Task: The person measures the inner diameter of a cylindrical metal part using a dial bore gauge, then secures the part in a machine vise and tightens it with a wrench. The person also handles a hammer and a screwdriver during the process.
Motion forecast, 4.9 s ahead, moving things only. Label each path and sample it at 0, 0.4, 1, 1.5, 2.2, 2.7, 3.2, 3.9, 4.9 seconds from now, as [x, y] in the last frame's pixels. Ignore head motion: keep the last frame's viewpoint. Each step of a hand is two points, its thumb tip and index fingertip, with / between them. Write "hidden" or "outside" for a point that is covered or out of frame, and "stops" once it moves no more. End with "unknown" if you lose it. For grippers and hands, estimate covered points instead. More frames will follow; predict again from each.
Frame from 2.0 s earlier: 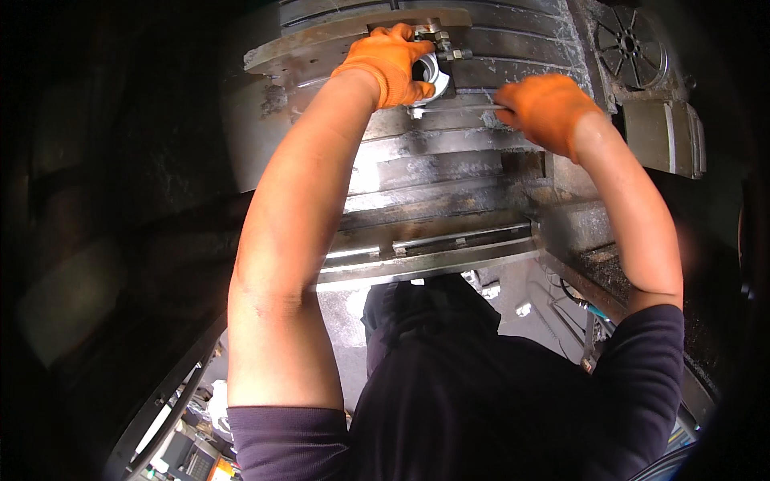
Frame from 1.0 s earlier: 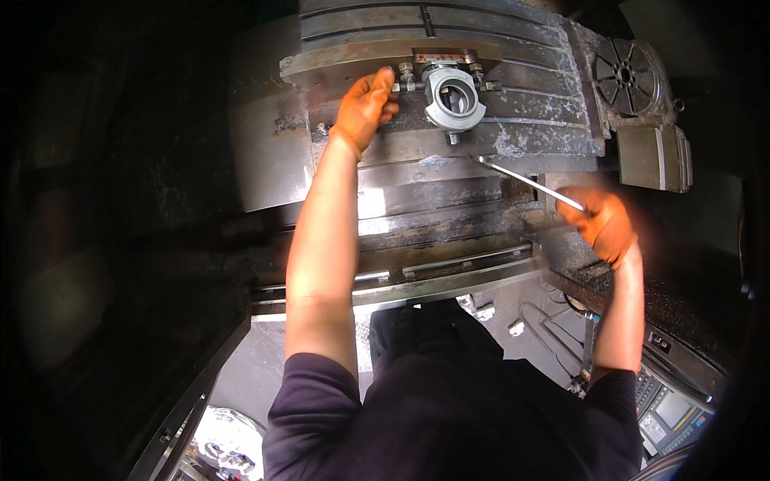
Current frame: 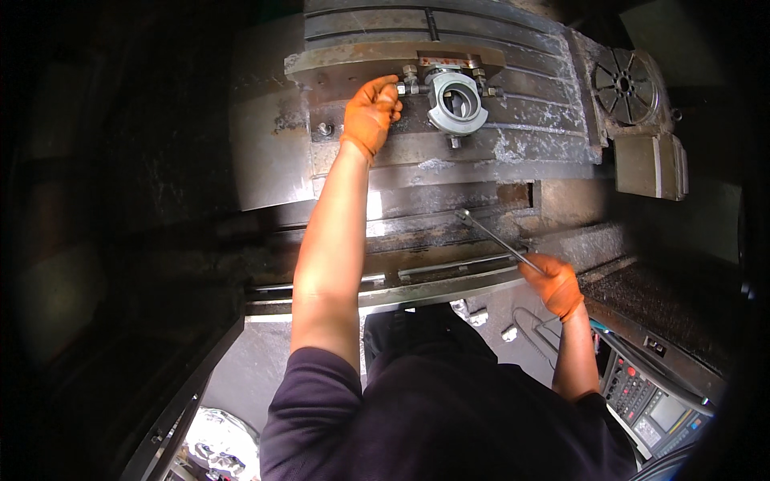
steel wrench: [504, 244] [496, 245] [502, 295] [581, 348] [604, 354] [604, 354] hidden hidden hidden
sliding machine door with steel handle: [659, 343] [659, 343] [659, 343] [659, 343] [659, 343] [659, 343] [675, 320] [638, 438] [554, 373]
sliding machine door with steel handle: [174, 409] [174, 409] hidden hidden hidden hidden outside hidden outside
left hand: [396, 82]/[398, 88] [389, 68]/[394, 95] [359, 69]/[372, 85] [318, 263]/[312, 270] [311, 316]/[301, 305] [216, 337]/[215, 322] [162, 382]/[165, 372] [168, 431]/[174, 426] [360, 477]/[343, 456]
right hand: [524, 272]/[525, 263] [514, 271]/[515, 263] [510, 326]/[500, 324] [577, 347]/[576, 339] [611, 333]/[608, 329] [608, 324]/[609, 317] [644, 307]/[644, 298] [582, 369]/[575, 370] [420, 450]/[452, 443]

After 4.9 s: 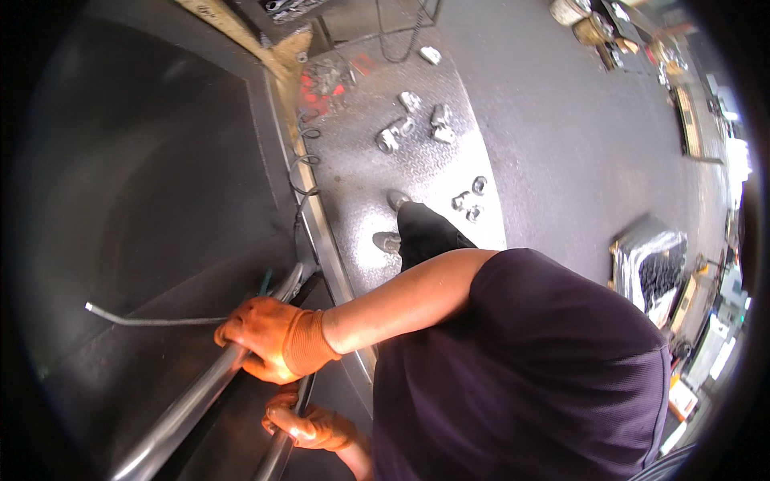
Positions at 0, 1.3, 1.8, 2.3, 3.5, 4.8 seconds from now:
sliding machine door with steel handle: [295, 451] hidden hidden hidden [710, 81] [710, 81]
bored cylindrical metal part: hidden hidden hidden [622, 14] [622, 14] [658, 16]
left hand: [278, 414]/[296, 404] [609, 137]/[603, 130] [638, 105]/[637, 102] [616, 79]/[610, 76] [632, 30]/[625, 27] unknown
right hand: [247, 359]/[224, 336] [633, 174]/[623, 167] [627, 197]/[623, 202] [663, 135]/[660, 138] [670, 73]/[668, 75] [671, 17]/[668, 13]

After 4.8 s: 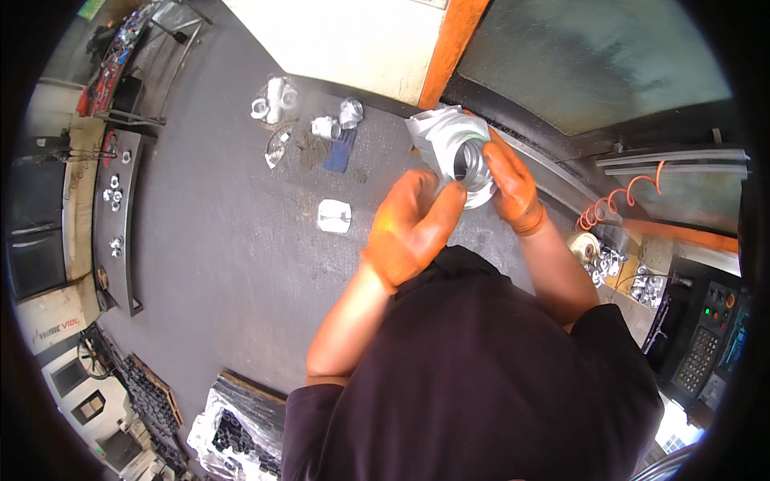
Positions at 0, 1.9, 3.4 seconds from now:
bored cylindrical metal part: [455, 152] [274, 152] [336, 123]
left hand: [443, 190]/[433, 191] [178, 200]/[189, 161] [241, 158]/[277, 102]

